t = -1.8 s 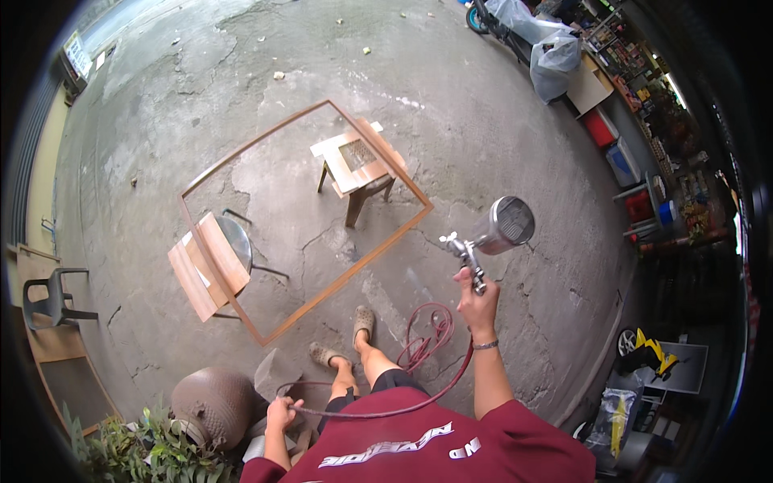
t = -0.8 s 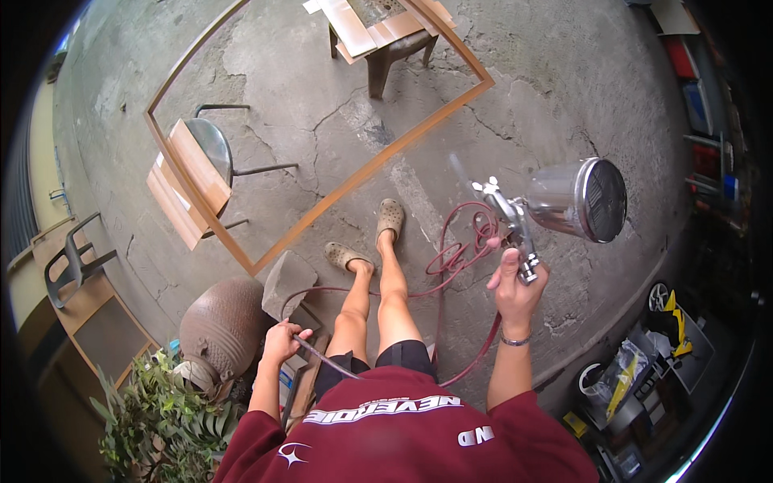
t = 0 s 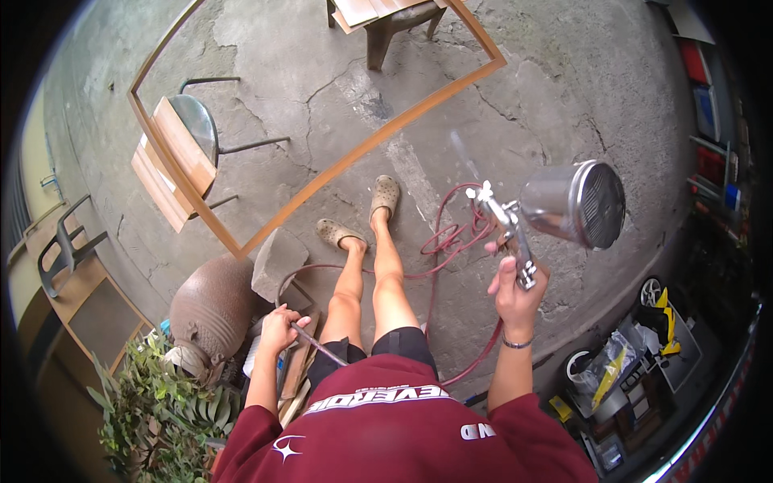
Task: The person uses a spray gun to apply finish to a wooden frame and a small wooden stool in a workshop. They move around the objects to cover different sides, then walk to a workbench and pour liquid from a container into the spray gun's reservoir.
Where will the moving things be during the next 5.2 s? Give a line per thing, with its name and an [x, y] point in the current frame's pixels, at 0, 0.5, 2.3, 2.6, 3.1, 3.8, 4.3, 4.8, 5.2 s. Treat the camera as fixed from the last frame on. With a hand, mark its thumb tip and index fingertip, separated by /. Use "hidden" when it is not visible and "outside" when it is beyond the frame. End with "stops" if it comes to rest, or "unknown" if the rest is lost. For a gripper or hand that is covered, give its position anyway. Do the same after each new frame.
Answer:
silver spray gun with metal cup: [540, 214] [595, 156] [437, 212] [376, 233] [294, 274] [373, 257] [304, 287] [408, 210] [491, 150]
long red air hose: [465, 369] [447, 359] [402, 391] [382, 398] [266, 401] [322, 423] [266, 407] [344, 402] [399, 363]
left hand: [309, 319]/[298, 323] [315, 317]/[302, 319] [257, 337]/[252, 342] [251, 339]/[248, 346] [244, 346]/[242, 355] [241, 346]/[243, 353] [241, 344]/[243, 351] [256, 337]/[254, 344] [284, 328]/[275, 335]
right hand: [498, 259]/[496, 237] [569, 181]/[557, 192] [408, 251]/[416, 254] [355, 273]/[368, 273] [288, 313]/[300, 306] [349, 286]/[356, 290] [295, 323]/[307, 319] [384, 243]/[393, 245] [466, 173]/[465, 187]

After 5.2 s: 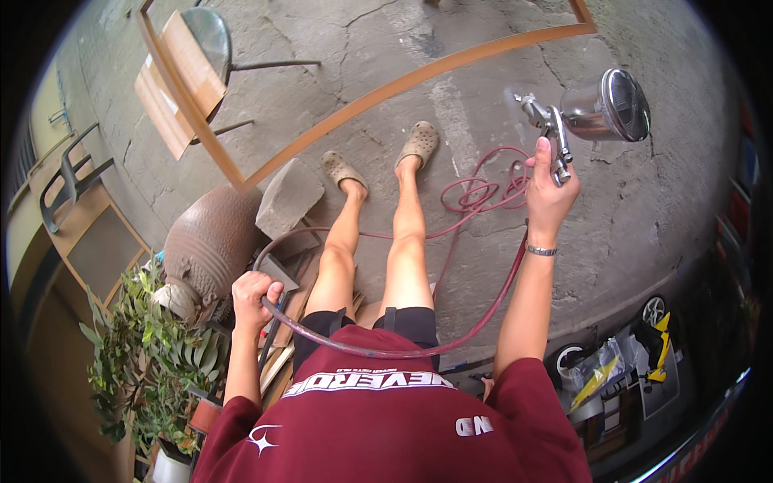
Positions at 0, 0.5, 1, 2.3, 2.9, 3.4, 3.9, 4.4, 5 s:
silver spray gun with metal cup: [577, 121] [668, 126] [674, 128] [582, 172] [323, 243] [327, 229] [289, 257] [406, 185] [358, 195]
long red air hose: [417, 354] [482, 322] [485, 336] [350, 384] [318, 406] [288, 407] [303, 408] [282, 395] [344, 416]
left hand: [284, 282]/[272, 289] [307, 271]/[290, 281] [309, 276]/[295, 284] [243, 291]/[245, 295] [215, 295]/[226, 298] [219, 294]/[227, 299] [217, 293]/[225, 297] [214, 286]/[223, 291] [222, 279]/[230, 285]
right hand: [543, 139]/[535, 155] [636, 127]/[620, 137] [641, 133]/[630, 141] [535, 187]/[526, 195] [298, 281]/[313, 278] [302, 266]/[318, 263] [276, 295]/[288, 291] [360, 217]/[376, 220] [328, 248]/[346, 252]

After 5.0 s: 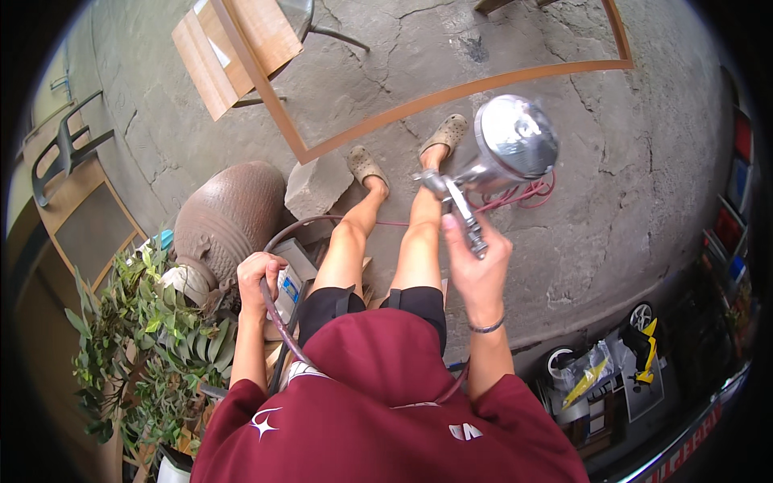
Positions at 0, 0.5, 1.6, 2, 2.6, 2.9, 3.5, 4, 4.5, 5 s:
silver spray gun with metal cup: [482, 171] [638, 133] [696, 157] [615, 164] [404, 212] [417, 194] [663, 122] [721, 111] hidden hidden
long red air hose: [444, 396] [527, 343] [583, 277] [520, 346] [305, 353] [312, 355] [538, 321] [574, 285] [490, 186] [327, 56]
left hand: [277, 255]/[281, 264] [371, 230]/[358, 241] [398, 233]/[376, 244] [335, 253]/[324, 262] [287, 276]/[286, 282] [294, 275]/[292, 280] [371, 259]/[355, 266] [362, 258]/[354, 272] [326, 253]/[339, 275] [306, 266]/[315, 294]
right hand: [448, 218]/[457, 225] [614, 149]/[607, 159] [675, 151]/[661, 156] [590, 180]/[577, 186] [387, 261]/[398, 252] [397, 243]/[408, 238] [643, 130]/[632, 143] [705, 116]/[689, 113] unknown

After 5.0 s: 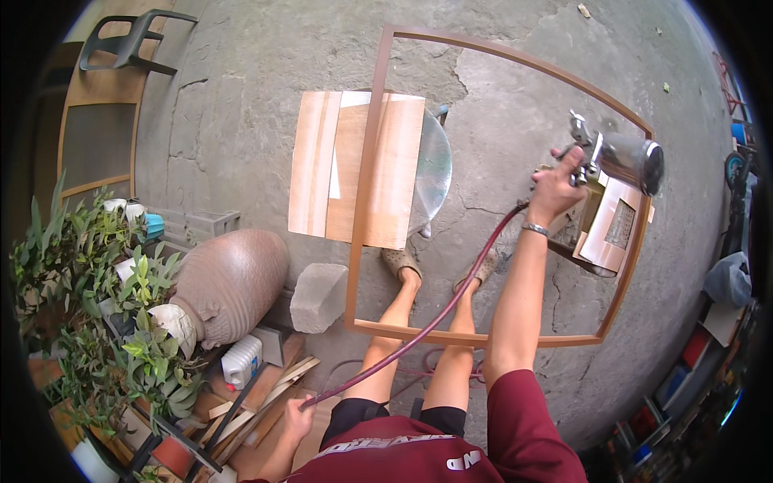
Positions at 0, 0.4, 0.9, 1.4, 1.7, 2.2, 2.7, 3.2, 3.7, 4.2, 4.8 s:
silver spray gun with metal cup: [610, 151] [481, 88] [556, 96] [626, 137] [647, 154] [674, 187] [668, 173] [650, 163] [580, 118] [505, 78] [485, 70]
long red air hose: [435, 322] [410, 323] [475, 306] [552, 299] [578, 296] [590, 297] [586, 299] [561, 300] [470, 293] [417, 293] [410, 297]
left hand: [312, 397]/[308, 415] [311, 421]/[308, 438] [364, 424]/[359, 445] [423, 420]/[405, 447] [445, 422]/[425, 445] [417, 448]/[406, 450] [386, 452]/[378, 447] [386, 450]/[374, 456] [322, 453]/[330, 457] [301, 458]/[313, 460] [299, 459]/[312, 463]
right hand: [578, 148]/[555, 156] [445, 108]/[439, 121] [525, 108]/[520, 119] [604, 141]/[595, 150] [629, 155]/[621, 162] [657, 177]/[645, 181] [652, 171]/[642, 176] [633, 161]/[618, 168] [554, 123]/[539, 135] [476, 94]/[468, 111] [452, 91]/[452, 106]

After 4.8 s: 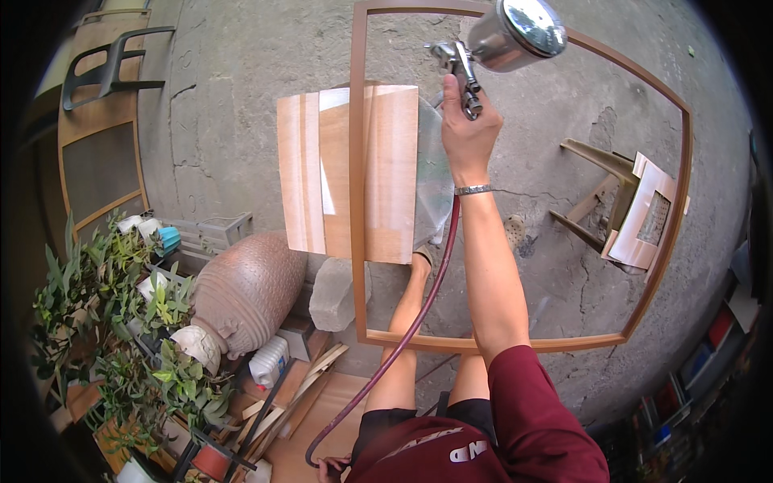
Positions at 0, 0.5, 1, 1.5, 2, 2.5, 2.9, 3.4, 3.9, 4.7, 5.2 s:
silver spray gun with metal cup: [489, 46] [454, 46] [538, 60] [641, 111] [691, 143] [717, 186] [675, 139] [572, 71] [456, 35] [454, 46] [642, 106]
long red air hose: [415, 324] [406, 328] [441, 327] [523, 331] [594, 319] [620, 310] [561, 329] [457, 336] [406, 328] [412, 337] [518, 331]
left hand: [323, 459]/[335, 462] [324, 463]/[336, 465] [331, 461]/[343, 468] [354, 463]/[362, 475] [397, 469]/[397, 474] [415, 470]/[413, 462] [371, 469]/[372, 462] [334, 465]/[339, 462] [328, 462]/[335, 462] [326, 462]/[336, 466] [347, 460]/[356, 466]
right hand: [448, 79]/[452, 96] [417, 82]/[422, 95] [498, 82]/[499, 103] [612, 118]/[601, 127] [671, 142]/[658, 148] [704, 168]/[687, 170] [655, 140]/[636, 147] [535, 90]/[523, 108] [420, 71]/[425, 87] [416, 81]/[417, 98] [614, 114]/[602, 120]

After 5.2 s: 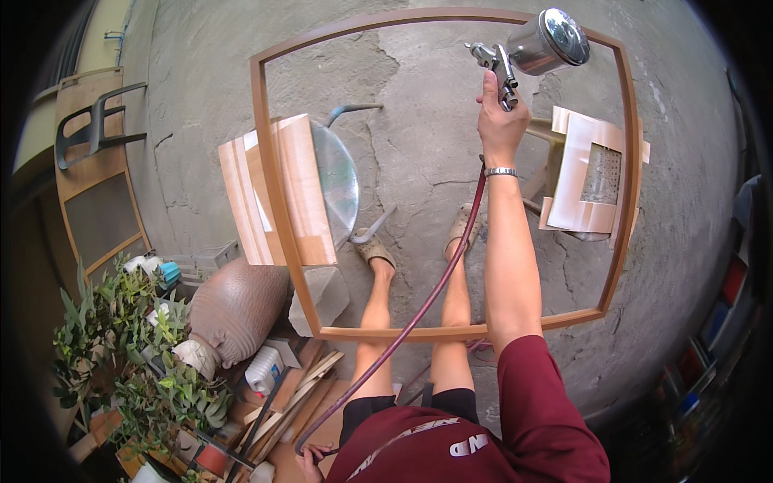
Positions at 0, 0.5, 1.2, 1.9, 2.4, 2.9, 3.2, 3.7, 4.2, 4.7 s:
silver spray gun with metal cup: [524, 53] [624, 79] [718, 281] [687, 362] [682, 320] [665, 302] [662, 297] [686, 346] hidden hidden
long red air hose: [420, 313] [507, 294] [549, 421] [524, 432] [533, 368] [531, 378] [531, 379] [549, 400] [580, 449] [590, 463]
left hand: [315, 447]/[325, 454] [328, 445]/[339, 455] [364, 426]/[362, 427] [402, 390]/[396, 382] [422, 361]/[412, 353] [446, 365]/[440, 355] [445, 367]/[438, 357] [461, 375]/[460, 358] [491, 391]/[490, 378] [491, 422]/[485, 417]
right hand: [486, 74]/[485, 85] [594, 86]/[585, 96] [699, 292]/[690, 277] [669, 385]/[669, 348] [665, 351]/[666, 310] [674, 324]/[665, 295] [670, 320]/[663, 292] [665, 367]/[665, 333] unknown

